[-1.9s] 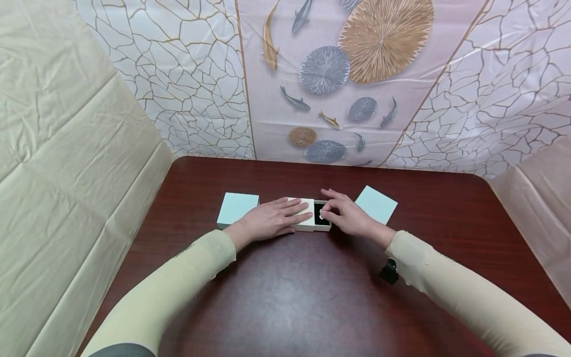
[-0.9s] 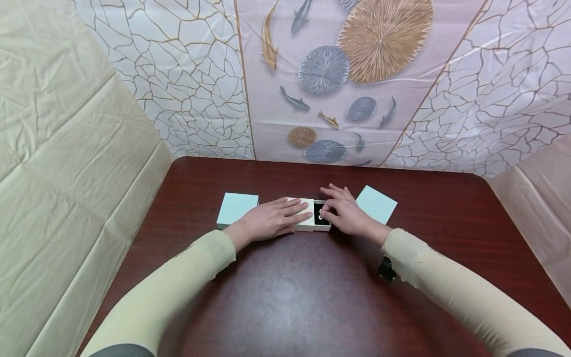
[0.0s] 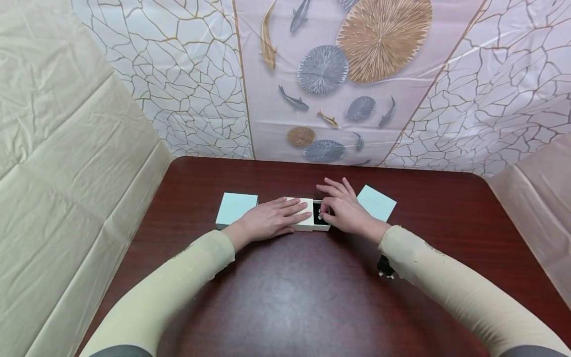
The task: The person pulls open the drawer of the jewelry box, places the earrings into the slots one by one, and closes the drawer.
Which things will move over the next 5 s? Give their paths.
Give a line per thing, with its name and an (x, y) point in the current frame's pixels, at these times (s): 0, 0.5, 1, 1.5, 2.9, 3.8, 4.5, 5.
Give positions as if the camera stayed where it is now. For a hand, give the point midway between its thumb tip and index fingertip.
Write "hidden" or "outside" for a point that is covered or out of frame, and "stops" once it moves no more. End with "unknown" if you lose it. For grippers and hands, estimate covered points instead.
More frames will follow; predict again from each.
right hand: (328, 215) (327, 216) (334, 208) (341, 210) (335, 215) (331, 215) (327, 215) (325, 216)

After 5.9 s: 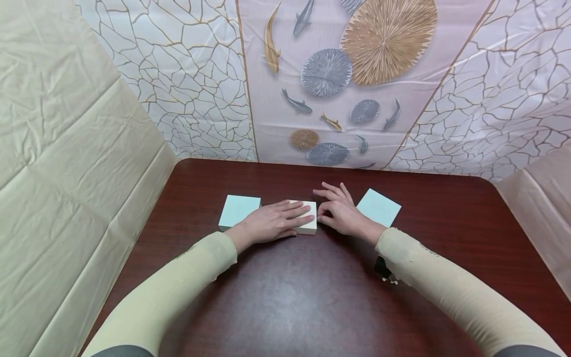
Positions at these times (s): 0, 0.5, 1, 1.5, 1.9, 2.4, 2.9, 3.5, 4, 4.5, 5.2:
mint jewelry box with drawer: (379, 209) (379, 209) (379, 209) (378, 214) (379, 214) (379, 215) (379, 214) (377, 219) (378, 223) stops

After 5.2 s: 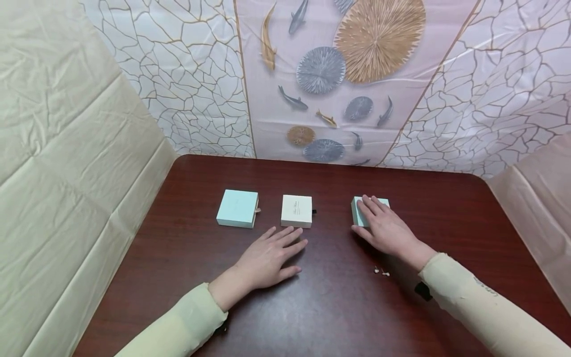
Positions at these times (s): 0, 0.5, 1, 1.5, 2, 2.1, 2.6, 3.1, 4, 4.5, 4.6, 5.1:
mint jewelry box with drawer: (370, 214) (365, 213) (362, 213) (361, 213) (358, 214) stops
right hand: (361, 214) (359, 216) (360, 217) (360, 216) (361, 221) (361, 222) (358, 228) (358, 225) (369, 218) (389, 214) stops

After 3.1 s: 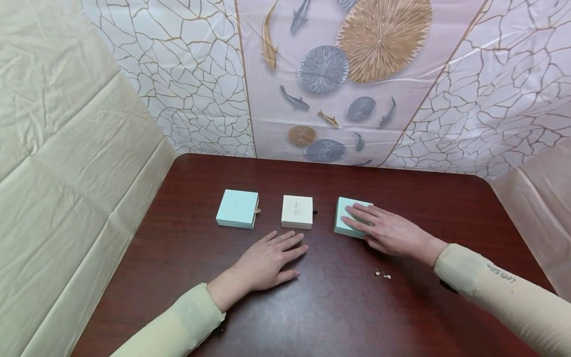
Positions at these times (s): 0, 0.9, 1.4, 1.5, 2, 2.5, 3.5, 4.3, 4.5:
left hand: (309, 259) (335, 253) (361, 235) (364, 232) unknown
right hand: (360, 226) (371, 219) (391, 216) (392, 215) (392, 218) (387, 219) (381, 219) stops

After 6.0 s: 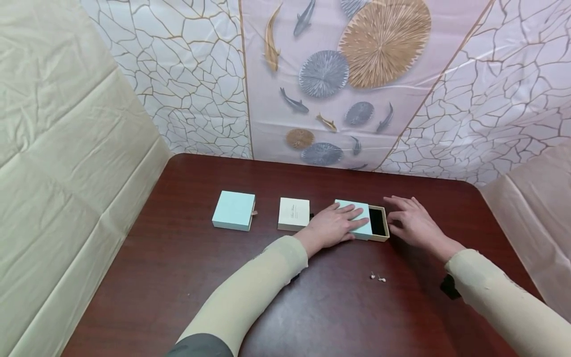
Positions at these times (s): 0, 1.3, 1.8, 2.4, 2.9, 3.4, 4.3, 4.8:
right hand: (394, 226) (400, 229) (392, 242) (382, 262) (377, 270) stops

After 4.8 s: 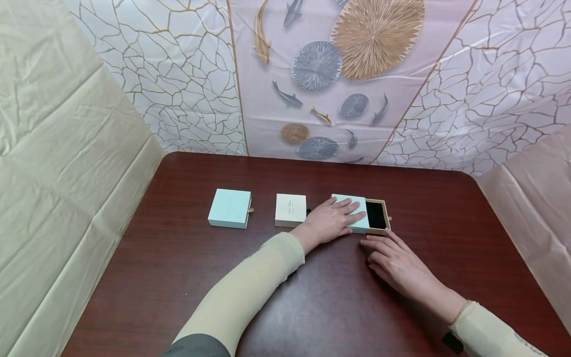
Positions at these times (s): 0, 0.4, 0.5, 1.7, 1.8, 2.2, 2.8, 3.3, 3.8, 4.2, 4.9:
small pearl earring: hidden hidden hidden hidden hidden hidden hidden (376, 263) (373, 261) (378, 249) (384, 218)
right hand: (375, 262) (377, 261) (377, 261) (383, 259) (383, 259) (387, 260) (385, 261) (379, 260) (379, 259) (387, 248) (392, 218)

